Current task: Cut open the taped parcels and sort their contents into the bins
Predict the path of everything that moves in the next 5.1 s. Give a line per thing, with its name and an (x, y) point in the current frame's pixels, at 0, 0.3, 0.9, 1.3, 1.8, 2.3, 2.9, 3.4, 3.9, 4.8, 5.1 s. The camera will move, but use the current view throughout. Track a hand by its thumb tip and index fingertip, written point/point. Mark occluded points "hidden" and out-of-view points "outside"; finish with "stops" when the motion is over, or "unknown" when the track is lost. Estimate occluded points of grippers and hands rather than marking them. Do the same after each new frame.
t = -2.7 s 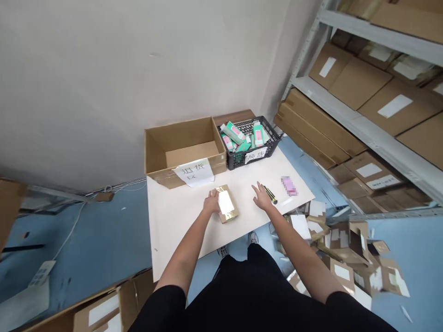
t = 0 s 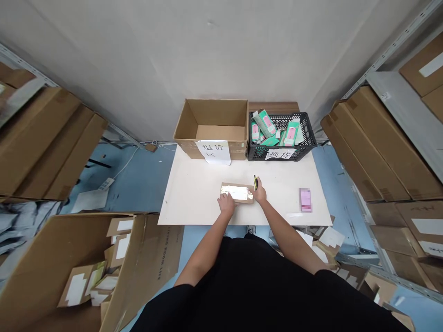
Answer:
small taped cardboard parcel: (237, 193) (236, 190) (236, 190) (239, 190) (250, 196) (251, 186) (251, 185) (250, 190) (251, 186) (213, 189) (201, 190)
yellow and black utility knife: (255, 183) (262, 199) (261, 200) (261, 191) (261, 181) (275, 190) (273, 200) (268, 193) (256, 193) (232, 192) (215, 190)
left hand: (237, 201)/(230, 191) (240, 198)/(241, 189) (239, 199)/(241, 190) (238, 190)/(235, 181) (241, 201)/(246, 192) (253, 198)/(251, 184) (255, 195)/(253, 182) (255, 201)/(250, 189) (246, 194)/(242, 184) (204, 199)/(204, 188) (197, 204)/(200, 181)
right hand: (251, 188)/(259, 179) (259, 194)/(261, 193) (256, 195)/(258, 199) unknown

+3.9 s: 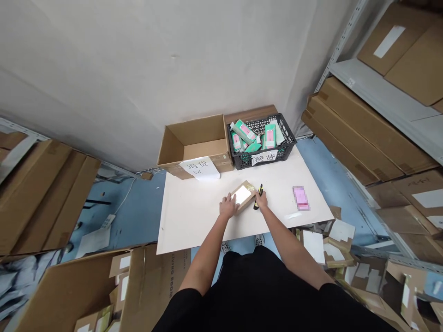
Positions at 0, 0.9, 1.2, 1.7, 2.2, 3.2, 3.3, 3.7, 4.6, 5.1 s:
small taped cardboard parcel: (243, 196) (207, 206) (195, 210) (200, 210) (203, 209) (204, 207) (204, 207) (208, 208) (216, 202) (218, 201)
yellow and black utility knife: (249, 201) (223, 206) (206, 207) (201, 199) (202, 198) (215, 212) (217, 213) (223, 220) (241, 208) (248, 209)
left hand: (239, 205)/(235, 195) (199, 219)/(198, 206) (193, 225)/(193, 201) (196, 226)/(197, 201) (200, 222)/(200, 201) (205, 220)/(203, 200) (205, 220)/(203, 201) (209, 219)/(203, 202) (217, 210)/(219, 200) (221, 209)/(220, 200)

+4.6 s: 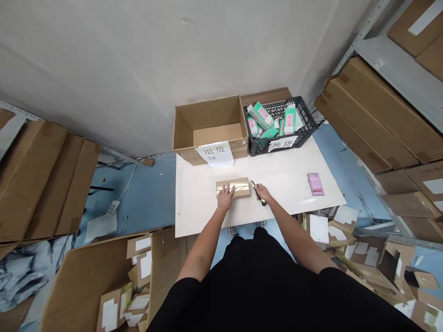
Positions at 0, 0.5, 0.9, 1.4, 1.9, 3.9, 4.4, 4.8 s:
small taped cardboard parcel: (233, 188) (236, 187) (244, 189) (256, 183) (259, 179) (234, 190) (231, 195) (234, 193)
yellow and black utility knife: (259, 194) (266, 195) (258, 179) (273, 181) (279, 190) stops
left hand: (234, 195)/(235, 186) (238, 195)/(236, 186) (240, 196)/(235, 189) (256, 195)/(258, 182) (262, 188)/(257, 176) (230, 197)/(232, 186) (233, 203)/(233, 207) (236, 212)/(236, 203)
right hand: (252, 185)/(256, 189) (258, 189)/(260, 193) (249, 182)/(257, 181) (271, 174)/(271, 178) (273, 181)/(274, 186) (243, 186)/(245, 176) (252, 189)/(253, 181) (237, 203)/(238, 188)

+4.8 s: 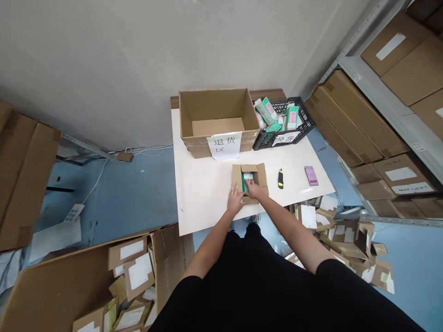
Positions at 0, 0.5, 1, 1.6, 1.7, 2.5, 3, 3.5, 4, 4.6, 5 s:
small taped cardboard parcel: (249, 183) (244, 178) (226, 181) (231, 183) stops
green and pink product box: (247, 181) (244, 178) (250, 169) (254, 176) (255, 176) (255, 178) (268, 182) stops
pink tumbler: hidden hidden hidden hidden hidden (256, 172) (272, 149) (274, 141) (276, 137) (277, 135) (269, 149)
left hand: (246, 203)/(245, 194) (241, 195)/(242, 193) (222, 200)/(222, 197) (254, 184)/(250, 170) (255, 183)/(252, 170) (255, 183)/(251, 172) (276, 160)/(263, 138) (287, 135)/(262, 104) (292, 128)/(262, 95) (288, 127)/(265, 100) (274, 145)/(267, 124)
right hand: (245, 194)/(245, 180) (243, 187)/(244, 173) (254, 178)/(253, 163) (252, 169)/(252, 165) (254, 170)/(252, 166) (259, 176)/(257, 168) (273, 138)/(277, 130) unknown

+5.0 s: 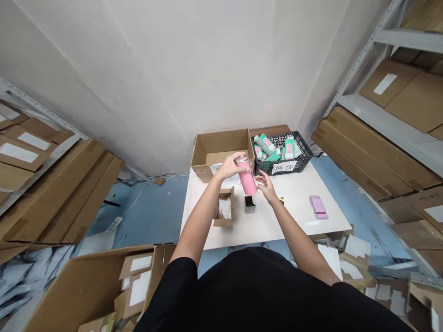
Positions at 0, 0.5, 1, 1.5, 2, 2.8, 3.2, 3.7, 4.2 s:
small taped cardboard parcel: (224, 207) (224, 207) (224, 207) (224, 207) (224, 207) (223, 208) (231, 205) (383, 239) outside
green and pink product box: (250, 204) (250, 206) (249, 203) (261, 184) (266, 145) (279, 149) stops
pink tumbler: (246, 175) (247, 193) (248, 202) hidden hidden hidden hidden hidden hidden
left hand: (248, 171)/(246, 155) (249, 194)/(246, 180) (252, 209)/(246, 196) (261, 184)/(257, 177) (270, 138)/(261, 128) (220, 228)/(219, 216) (227, 222)/(229, 221) (356, 249)/(359, 250) outside
right hand: (253, 186)/(257, 171) (255, 195)/(255, 205) (254, 202)/(253, 203) (262, 184)/(264, 179) (273, 135)/(276, 127) (226, 221)/(226, 211) (242, 221)/(240, 221) (382, 268)/(376, 262) outside

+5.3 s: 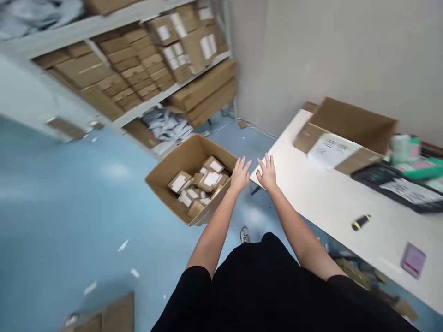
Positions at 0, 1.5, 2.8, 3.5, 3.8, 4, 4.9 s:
yellow and black utility knife: (361, 222) (361, 222) (361, 222) (356, 213) (348, 191) (331, 175) (328, 203)
small taped cardboard parcel: hidden (204, 177) (322, 185) (315, 184) (319, 185) (318, 184) (322, 185)
left hand: (248, 173)/(252, 161) (207, 184)/(202, 180) (320, 188)/(317, 179) (308, 188)/(311, 171) (311, 189)/(316, 174) (312, 189)/(318, 174) (313, 189)/(321, 174)
right hand: (259, 172)/(257, 160) (211, 173)/(207, 172) (325, 204)/(325, 193) (350, 212)/(358, 213) (345, 194)/(348, 189) (329, 179)/(331, 173) (329, 209)/(327, 202)

